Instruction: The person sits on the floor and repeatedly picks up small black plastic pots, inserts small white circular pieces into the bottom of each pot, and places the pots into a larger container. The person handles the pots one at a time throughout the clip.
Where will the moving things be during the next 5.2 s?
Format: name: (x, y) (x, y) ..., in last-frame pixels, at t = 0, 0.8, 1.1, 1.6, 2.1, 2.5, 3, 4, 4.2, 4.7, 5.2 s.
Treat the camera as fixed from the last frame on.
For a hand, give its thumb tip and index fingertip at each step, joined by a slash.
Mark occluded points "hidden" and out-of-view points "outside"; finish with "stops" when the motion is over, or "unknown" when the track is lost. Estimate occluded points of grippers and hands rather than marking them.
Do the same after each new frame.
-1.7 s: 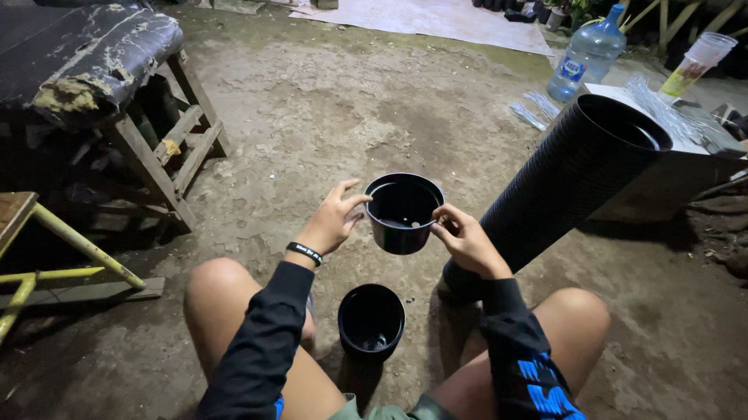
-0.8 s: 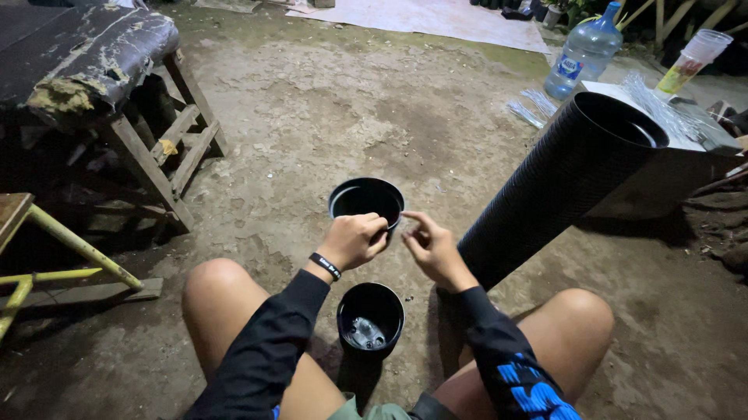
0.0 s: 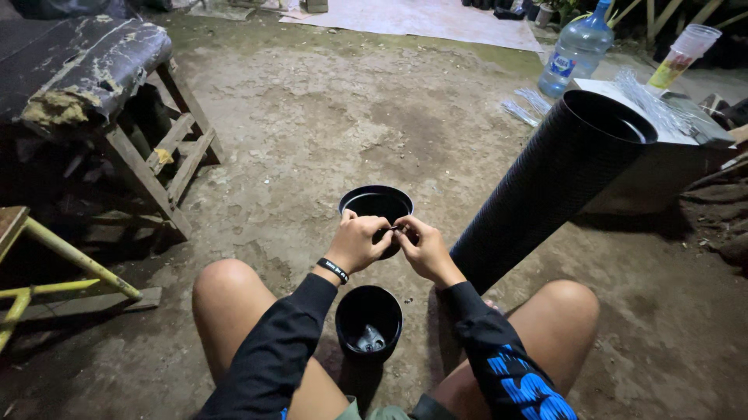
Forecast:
small black plastic pot: (376, 218) (374, 219) (374, 219) (374, 218) (367, 201) (365, 198) (366, 185) (365, 186) (361, 188) (381, 214) (397, 210)
small metal hand tool: (406, 232) (402, 227) (400, 226) (397, 224) (397, 219) (396, 219) (395, 221) (393, 231) (399, 233) (407, 231) (445, 219)
left hand: (391, 234)/(385, 232) (386, 221)/(379, 221) (386, 222)/(379, 220) (385, 221)/(378, 220) (386, 220)/(378, 220) (387, 221)/(381, 220) (388, 221)/(379, 226) (386, 225)/(378, 225) (381, 218)/(371, 222) (386, 224)/(386, 223) (364, 223)/(365, 215)
right hand: (396, 233)/(396, 226) (396, 230)/(397, 200) (394, 230)/(394, 201) (392, 230)/(392, 201) (391, 230)/(393, 200) (390, 231)/(392, 202) (392, 229)/(393, 211) (389, 225)/(386, 228) (393, 233)/(401, 227) (396, 231)/(399, 220) (430, 222)/(430, 213)

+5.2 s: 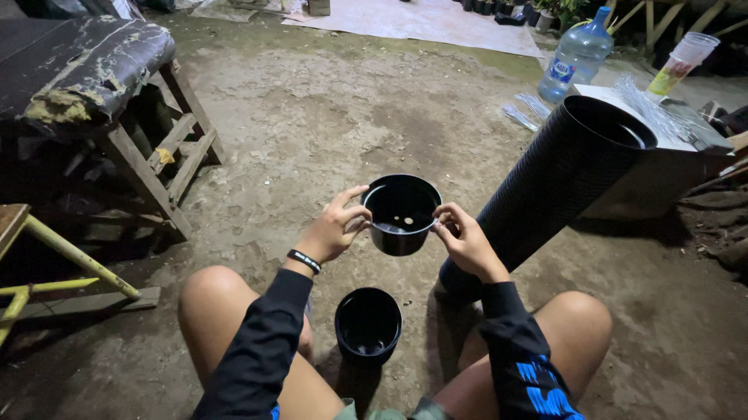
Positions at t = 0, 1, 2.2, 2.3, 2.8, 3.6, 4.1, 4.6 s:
small black plastic pot: (401, 213) (390, 200) (388, 200) (384, 201) (384, 202) (384, 183) (388, 184) (379, 188)
small metal hand tool: (449, 224) (419, 226) (416, 226) (412, 218) (405, 224) stops
left hand: (368, 226)/(369, 218) (395, 226)/(392, 219) (394, 224)/(389, 221) (393, 221)/(388, 218) (392, 218)/(387, 216) (392, 221)/(391, 220) (395, 222)/(393, 220) (388, 220)/(386, 217)
right hand: (433, 226)/(433, 217) (409, 224)/(411, 217) (406, 226)/(409, 210) (410, 223)/(407, 200) (397, 231)/(404, 200) (398, 227)/(402, 212) (400, 223)/(404, 213) (394, 229)/(407, 208)

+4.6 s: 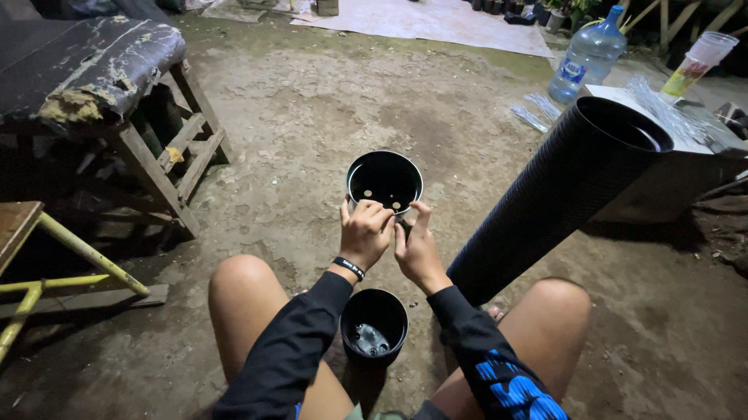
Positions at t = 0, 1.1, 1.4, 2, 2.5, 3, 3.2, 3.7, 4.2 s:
small black plastic pot: (385, 186) (656, 61) (627, 121) stops
small black plastic pot: (374, 324) (374, 324) (374, 324) (374, 324) (374, 324) (374, 324) (372, 330) (379, 309) (382, 259)
small metal hand tool: (406, 220) (643, 155) (652, 155) (505, 234) (421, 279) (412, 282) (409, 283) (402, 285) (417, 243)
left hand: (393, 218)/(391, 214) (382, 360)/(387, 328) (375, 358)/(372, 359) (368, 360)/(375, 359) (372, 366)/(374, 360) (370, 366)/(373, 364) (369, 367)/(373, 363) (370, 336)/(373, 338) (378, 281)/(383, 276)
right hand: (399, 226)/(412, 206) (633, 137)/(645, 148) (634, 143)/(659, 129) (501, 138)/(524, 120) (413, 289)/(407, 255) (388, 319)/(395, 302) (391, 315)/(395, 299) (401, 291)/(405, 285) (408, 248)/(414, 241)

